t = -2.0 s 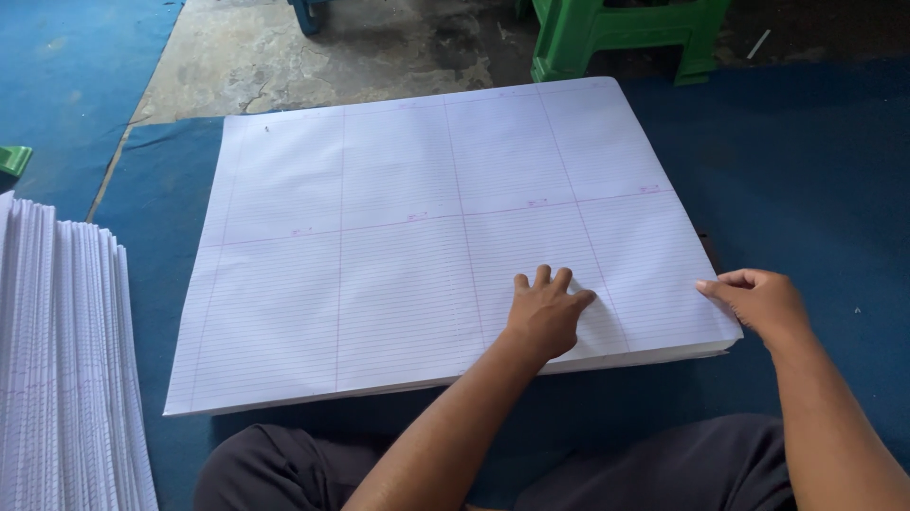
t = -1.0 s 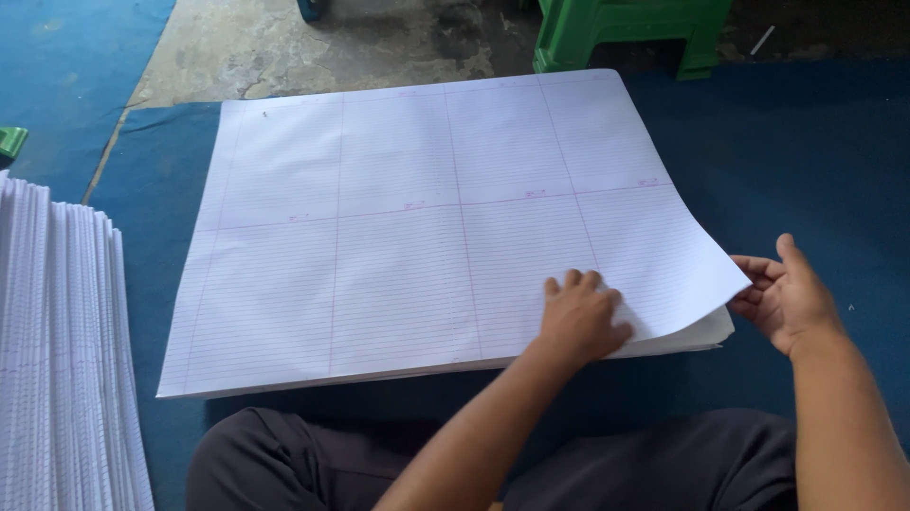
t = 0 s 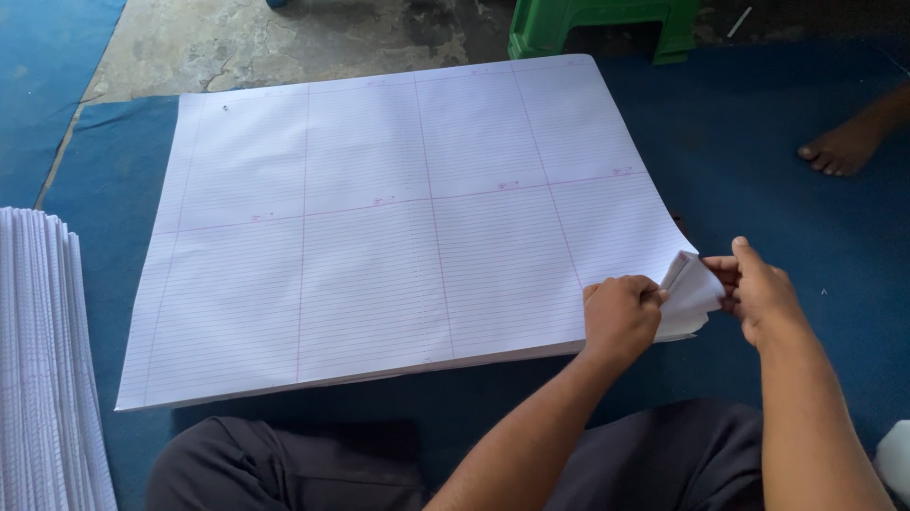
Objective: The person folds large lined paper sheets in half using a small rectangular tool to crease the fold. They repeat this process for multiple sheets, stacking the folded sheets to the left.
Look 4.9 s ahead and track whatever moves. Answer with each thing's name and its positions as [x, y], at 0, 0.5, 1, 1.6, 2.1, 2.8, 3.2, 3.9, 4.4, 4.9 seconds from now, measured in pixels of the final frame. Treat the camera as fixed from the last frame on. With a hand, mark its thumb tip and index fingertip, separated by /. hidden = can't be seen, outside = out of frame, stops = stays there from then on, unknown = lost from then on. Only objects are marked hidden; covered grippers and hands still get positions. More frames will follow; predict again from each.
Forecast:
left hand: [664, 289]/[662, 298] [663, 290]/[662, 301] [675, 311]/[662, 306] [661, 314]/[661, 296] [649, 278]/[636, 253] [647, 272]/[627, 249] [635, 238]/[620, 239] [605, 205]/[609, 216] [589, 188]/[595, 197] [572, 161]/[581, 172]
right hand: [739, 240]/[702, 263] [727, 245]/[707, 273] [704, 263]/[696, 296] [708, 303]/[714, 329] [703, 286]/[708, 308] [707, 288]/[718, 316] [680, 281]/[703, 304] [651, 302]/[669, 314] [658, 317]/[680, 326] [666, 313]/[689, 324]

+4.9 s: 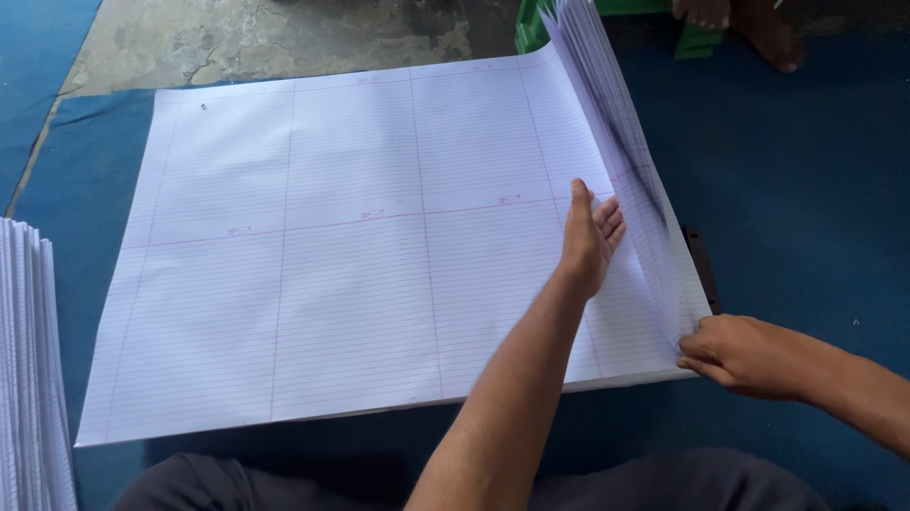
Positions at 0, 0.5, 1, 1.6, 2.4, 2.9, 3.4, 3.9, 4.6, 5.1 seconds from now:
left hand: [577, 186]/[588, 192] [558, 162]/[580, 171] [602, 143]/[581, 157] [613, 159]/[582, 159] [626, 163]/[615, 159] [624, 170]/[612, 161] [612, 176]/[611, 150] [628, 169]/[618, 161] [612, 168]/[617, 179] [613, 156]/[570, 147]
right hand: [679, 364]/[706, 376] [682, 358]/[710, 368] [682, 361]/[707, 370] [678, 358]/[699, 368] [674, 357]/[699, 367] [673, 359]/[697, 370] [672, 358]/[696, 367] [670, 356]/[695, 367] [657, 285]/[704, 287] [653, 215]/[666, 218]

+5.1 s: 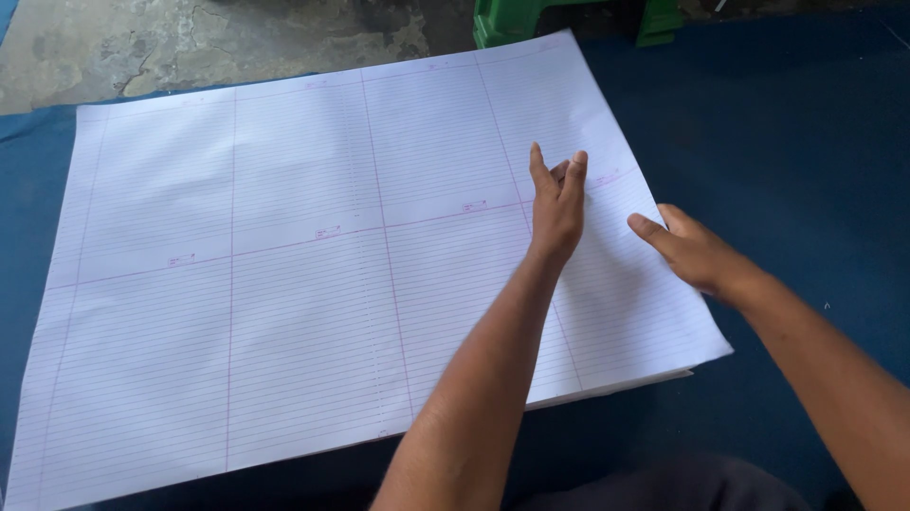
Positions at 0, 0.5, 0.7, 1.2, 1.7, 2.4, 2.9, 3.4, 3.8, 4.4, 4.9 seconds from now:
bunch of large lined paper sheets: [373, 236] [372, 238] [374, 239] [372, 238] [372, 239] [361, 243] [323, 253] [282, 257] [225, 270] [175, 282] [166, 287]
left hand: [580, 159]/[535, 149] [666, 411]/[659, 290] [643, 411]/[654, 288] [644, 415]/[623, 291] [647, 411]/[626, 293] [568, 212]/[562, 229] [408, 192]/[406, 201] [237, 251]/[236, 254] [126, 280]/[122, 278] [17, 308]/[13, 308] outside
right hand: [626, 221]/[640, 220] [660, 223]/[658, 225] [658, 227]/[659, 227] [641, 238]/[655, 228] [658, 238]/[655, 248] [585, 231]/[600, 246] [411, 267]/[422, 267] [323, 284]/[353, 263] [315, 281]/[363, 208] [252, 299]/[297, 217] [247, 301]/[289, 222]

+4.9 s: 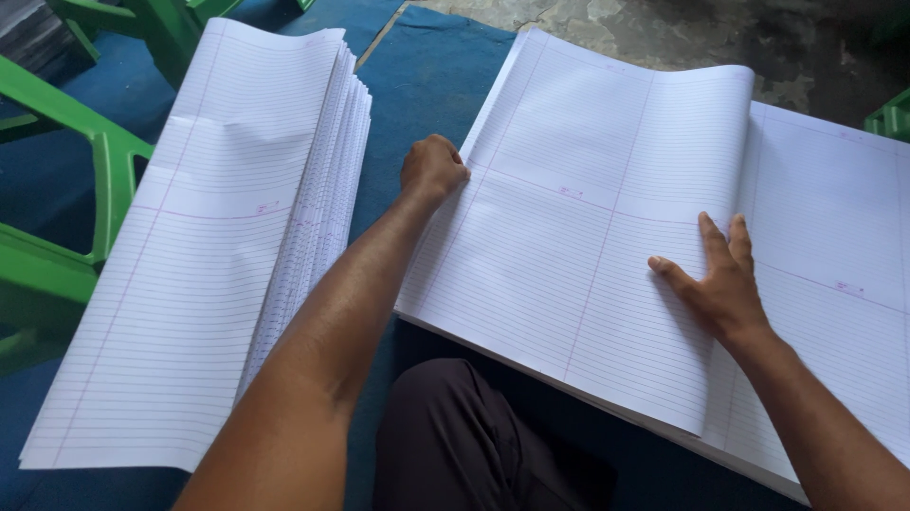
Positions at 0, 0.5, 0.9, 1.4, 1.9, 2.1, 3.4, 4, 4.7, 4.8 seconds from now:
bunch of large lined paper sheets: [590, 217] [587, 214] [586, 213] [578, 212] [586, 213] [589, 215] [601, 219] stops
left hand: [469, 171]/[462, 167] [465, 172]/[455, 168] [463, 172]/[453, 170] [450, 167]/[451, 165] [471, 169]/[472, 177] [524, 203]/[487, 180] [594, 236]/[630, 208] [598, 240]/[634, 201] stops
right hand: [652, 264]/[710, 220] [676, 246]/[715, 216] [697, 237]/[731, 209] [677, 247]/[711, 212] [672, 247]/[700, 217] [674, 248]/[701, 219] outside outside outside outside

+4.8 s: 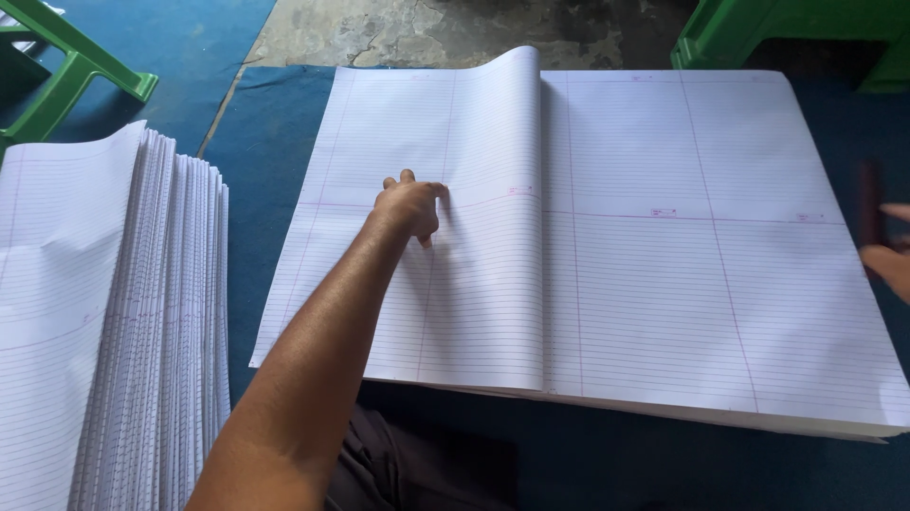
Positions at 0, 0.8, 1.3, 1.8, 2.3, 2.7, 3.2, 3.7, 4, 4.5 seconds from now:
bunch of large lined paper sheets: [425, 212] [417, 211] [419, 209] [419, 204] [418, 199] [420, 192] [418, 196] [416, 204] stops
dark brown rectangular creasing tool: [870, 220] [505, 285] [549, 270] [547, 164] [538, 98] [533, 72] [531, 81] [525, 158] [525, 210] [547, 327]
left hand: [417, 239]/[445, 191] [417, 237]/[438, 190] [415, 237]/[439, 188] [413, 229]/[437, 187] [409, 217]/[434, 178] [408, 201]/[431, 174] [405, 200]/[430, 175] [409, 211]/[432, 183] [413, 211]/[429, 191] [412, 226]/[431, 198]
right hand: [838, 249]/[859, 208] [531, 301]/[495, 285] [581, 286]/[553, 271] [569, 180]/[550, 162] [540, 108]/[547, 113] [540, 92]/[541, 80] [547, 105]/[537, 84] [547, 176]/[532, 162] [541, 221]/[534, 218] [576, 335]/[549, 325]

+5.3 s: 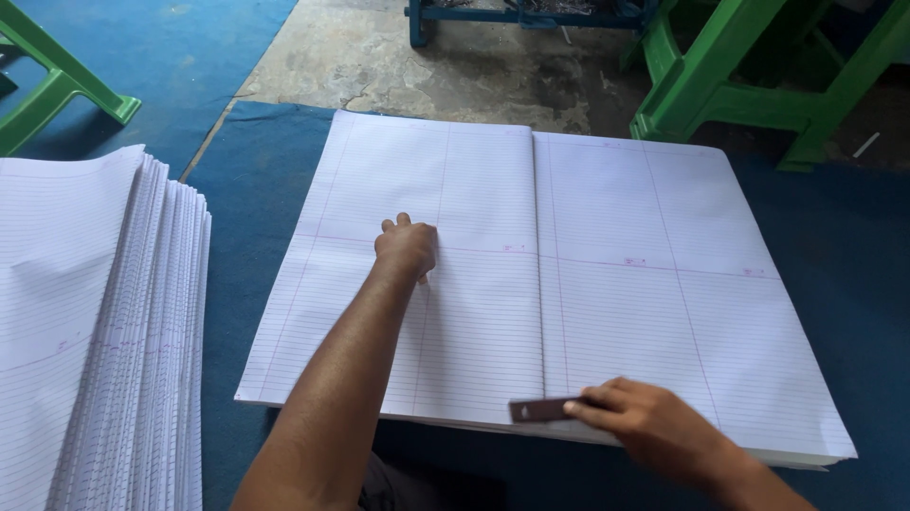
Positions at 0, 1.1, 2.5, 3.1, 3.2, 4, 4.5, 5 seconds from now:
bunch of large lined paper sheets: [419, 248] [420, 249] [498, 259] [487, 260] [483, 258] [460, 253] [453, 253] [452, 251]
dark brown rectangular creasing tool: [572, 409] [722, 309] stops
left hand: [418, 271]/[430, 247] [417, 276]/[430, 241] [369, 260]/[364, 258] [394, 257]/[395, 251] stops
right hand: [602, 413]/[569, 403] [619, 289]/[632, 267] [605, 248]/[610, 256] [538, 234]/[540, 248] [520, 254]/[519, 254] [478, 274]/[494, 229] [457, 274]/[478, 234] [449, 277]/[473, 237]

